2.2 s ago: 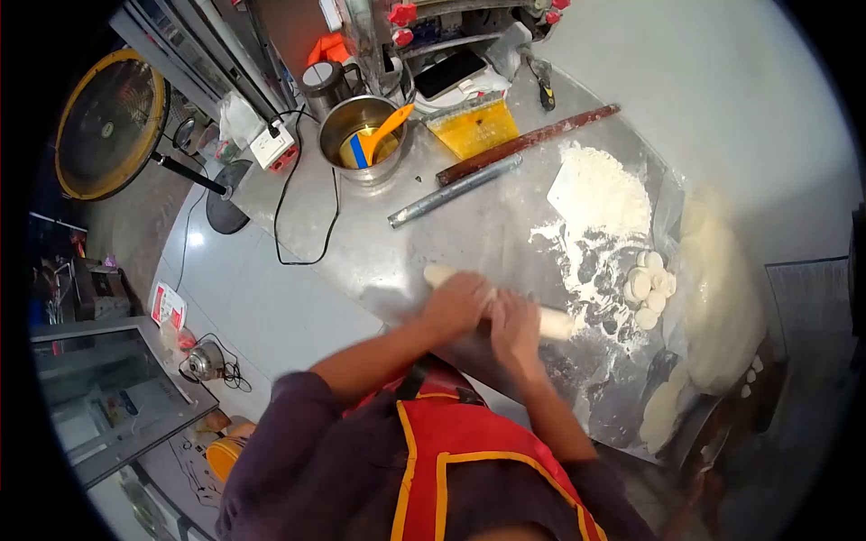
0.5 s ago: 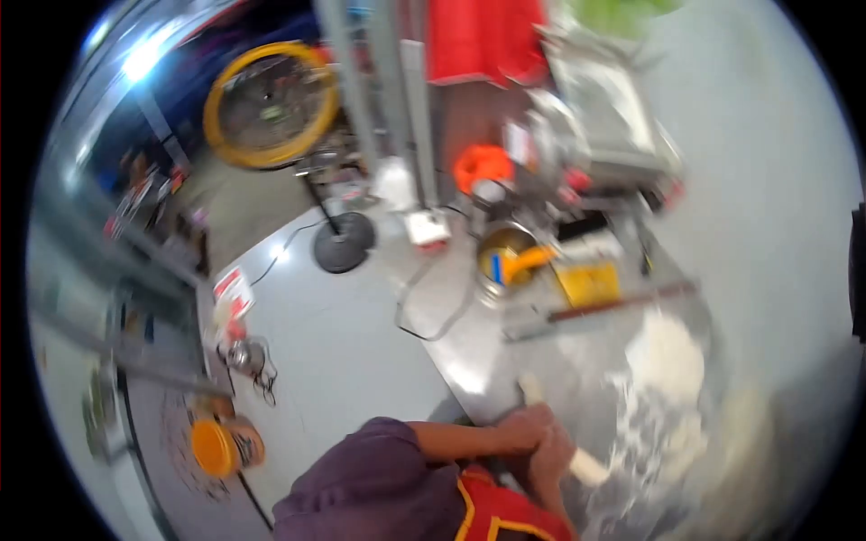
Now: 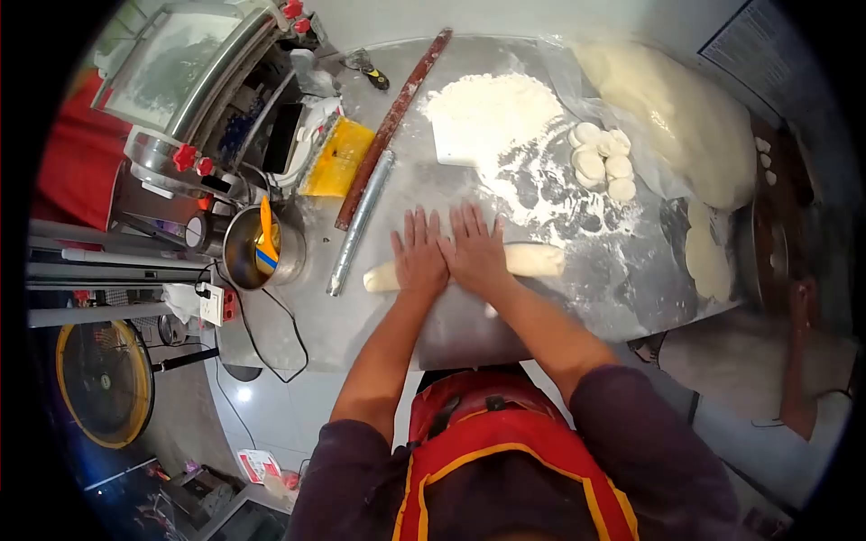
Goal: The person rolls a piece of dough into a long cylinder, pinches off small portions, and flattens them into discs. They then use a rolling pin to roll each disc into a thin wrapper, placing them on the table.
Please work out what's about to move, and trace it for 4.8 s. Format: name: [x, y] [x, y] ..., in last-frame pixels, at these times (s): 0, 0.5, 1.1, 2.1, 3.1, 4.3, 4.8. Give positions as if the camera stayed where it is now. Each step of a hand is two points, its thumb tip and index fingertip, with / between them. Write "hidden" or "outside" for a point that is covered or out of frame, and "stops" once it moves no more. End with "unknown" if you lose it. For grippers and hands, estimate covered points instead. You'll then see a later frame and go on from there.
long dough log: [463, 266] [480, 305] [484, 303] [532, 275] [544, 282] [539, 223] [545, 260]
left hand: [444, 242]/[434, 216] [469, 338]/[463, 306] [468, 335]/[465, 299] [524, 299]/[529, 265] [537, 294]/[529, 269] [527, 204]/[506, 178] [501, 301]/[496, 264]
right hand: [444, 243]/[457, 211] [508, 333]/[526, 291] [523, 334]/[539, 290] [601, 288]/[605, 265] [578, 267]/[581, 245] [553, 205]/[567, 186] [512, 296]/[517, 257]

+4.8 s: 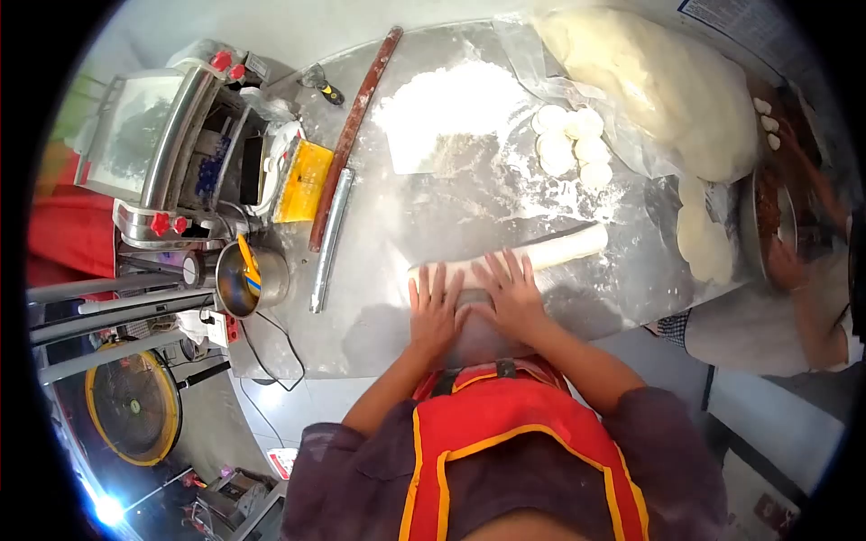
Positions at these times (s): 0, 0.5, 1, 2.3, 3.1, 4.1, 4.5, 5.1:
long dough log: [509, 262] [504, 234] [471, 241] [466, 239] [455, 235] [470, 265] [473, 282] [477, 287]
left hand: [468, 306]/[458, 271] [466, 259]/[462, 226] [467, 227]/[456, 198] [473, 208]/[459, 184] [415, 223]/[405, 197] [481, 259]/[460, 225] [473, 214]/[451, 182] [450, 270]/[437, 244]
right hand: [476, 302]/[477, 263] [568, 242]/[571, 208] [531, 198]/[538, 175] [524, 211]/[532, 184] [452, 215]/[455, 187] [503, 257]/[510, 225] [513, 317]/[520, 283] [514, 221]/[530, 195]

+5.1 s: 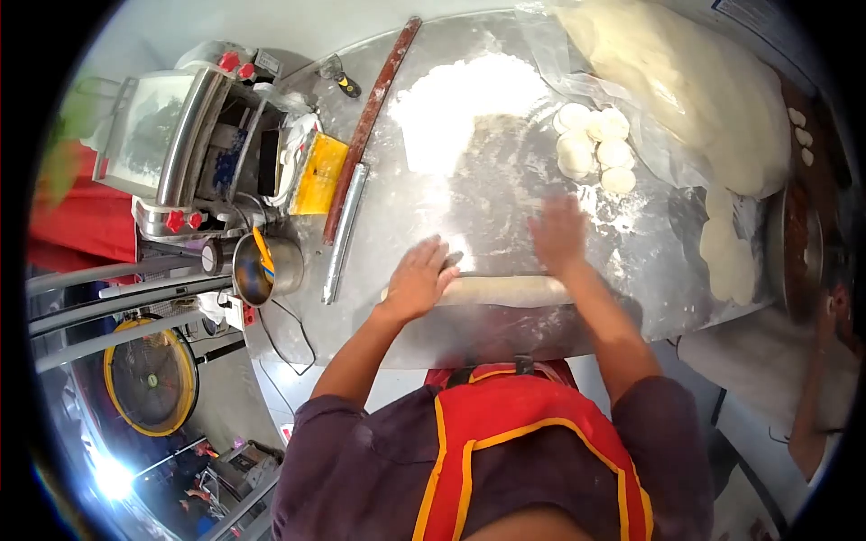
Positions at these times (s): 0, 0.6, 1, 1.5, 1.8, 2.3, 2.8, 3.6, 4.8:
long dough log: [484, 291] [491, 290] [482, 291] [497, 277] [495, 277] [494, 279] [492, 278] [477, 279] [470, 279]
small dough piece: hidden hidden hidden hidden hidden hidden [592, 276] [535, 217] [535, 217]
left hand: [457, 273]/[447, 245] [532, 309]/[535, 283] [545, 309]/[547, 270] [570, 277]/[561, 249] [579, 278]/[569, 249] [579, 278]/[574, 252] [568, 274]/[562, 270] [553, 283]/[550, 248] [533, 282]/[522, 252]
right hand: [529, 224]/[547, 198] [565, 262]/[568, 242] [567, 305]/[569, 273] [574, 269]/[574, 237] [568, 270]/[571, 251] [572, 272]/[573, 256] [581, 277]/[579, 269] [544, 273]/[546, 249] [545, 269]/[561, 236]

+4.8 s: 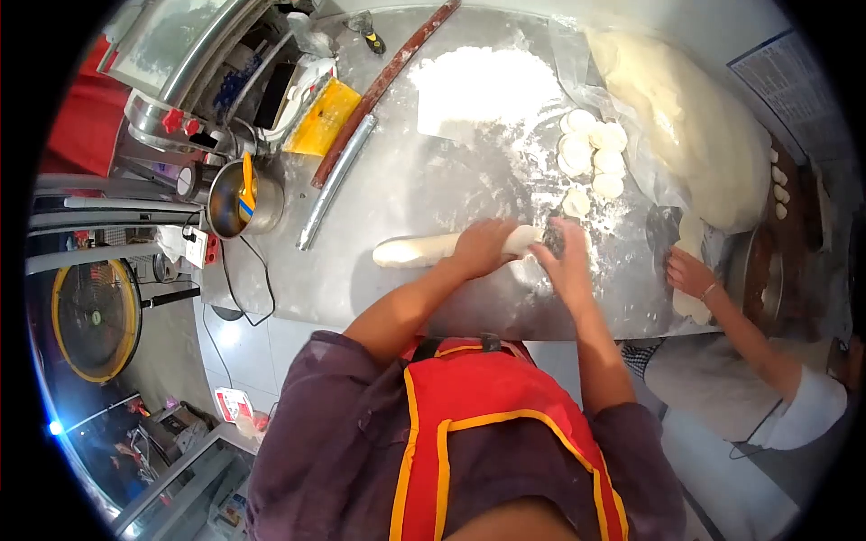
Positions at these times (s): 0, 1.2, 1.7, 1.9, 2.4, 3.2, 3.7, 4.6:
long dough log: [457, 246] [440, 244] [444, 248] [445, 250] [432, 247] [434, 252] [416, 247] [434, 252]
small dough piece: hidden hidden [507, 242] [511, 243] [552, 239] stops
small dough piece: hidden hidden hidden hidden hidden [491, 242] [522, 206] [513, 192]
left hand: [518, 259]/[512, 229] [495, 252]/[476, 225] [500, 255]/[495, 237] [500, 255]/[496, 248] [505, 244]/[485, 225] [485, 254]/[476, 245] [483, 247]/[463, 214] [476, 257]/[470, 245]
right hand: [534, 247]/[555, 220] [533, 203]/[546, 184] [496, 250]/[500, 232] [501, 252]/[500, 239] [536, 251]/[542, 231] [480, 252]/[484, 237] [503, 224]/[516, 199] [470, 255]/[472, 242]

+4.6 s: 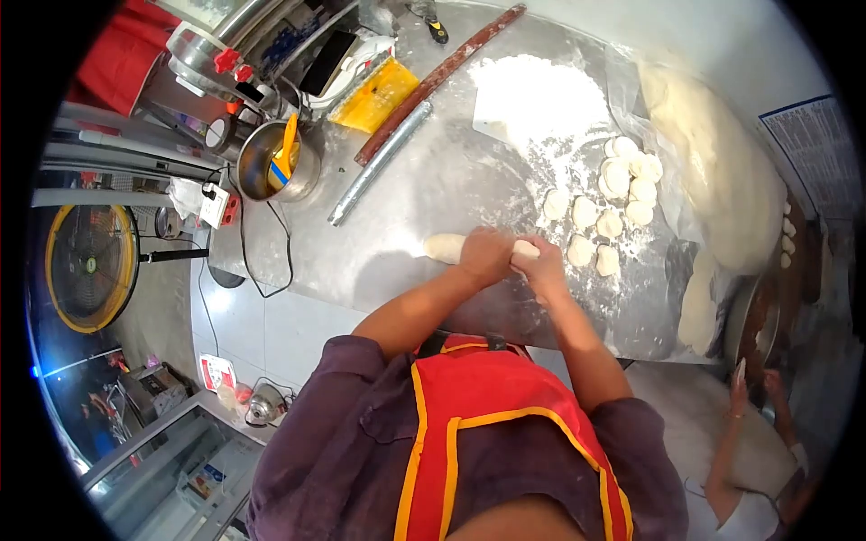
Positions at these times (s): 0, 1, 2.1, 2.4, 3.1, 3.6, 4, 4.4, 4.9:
long dough log: [474, 249] [475, 246] [454, 225] [468, 236] [464, 239] [454, 218] [476, 227] [478, 229] [464, 217]
small dough piece: [525, 249] [555, 243] stops
small dough piece: hidden [509, 243] [523, 191] [529, 196] stops
small dough piece: hidden hidden hidden hidden [495, 243] [522, 229] [524, 231] stops
left hand: [513, 261]/[509, 248] [500, 261]/[494, 239] [463, 243]/[447, 215] [472, 251]/[471, 225] [483, 248]/[474, 243] [460, 239]/[447, 202] [475, 250]/[480, 217] [478, 240]/[471, 228] [467, 223]/[452, 219]
right hand: [511, 258]/[513, 245] [496, 255]/[501, 233] [513, 197]/[530, 177] [474, 239]/[483, 213] [477, 246]/[480, 236] [507, 235]/[529, 227] [463, 233]/[476, 208] [467, 234]/[474, 223] [470, 233]/[474, 221]

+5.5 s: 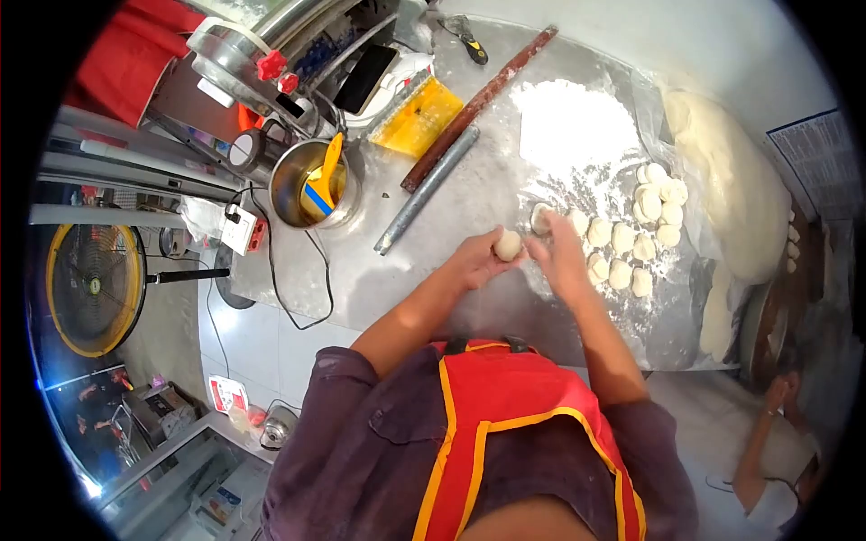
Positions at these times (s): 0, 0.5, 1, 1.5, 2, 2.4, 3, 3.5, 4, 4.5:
long dough log: [507, 245] [532, 253] [539, 251] stops
left hand: [499, 226]/[516, 237] [509, 242]/[507, 246] [541, 242]/[537, 231] [595, 274]/[599, 257] [609, 257]/[611, 241] [638, 252]/[641, 235] [641, 247]/[640, 242] [616, 269]/[624, 257] [620, 286]/[624, 278] [614, 255]/[621, 244]
right hand: [527, 243]/[543, 217] [525, 255]/[537, 241] [583, 301]/[588, 290] [625, 315]/[630, 307] [646, 258]/[660, 248] [649, 245]/[651, 241] [666, 250]/[666, 248] [618, 287]/[625, 282] [628, 289]/[630, 285] [632, 257]/[637, 251]

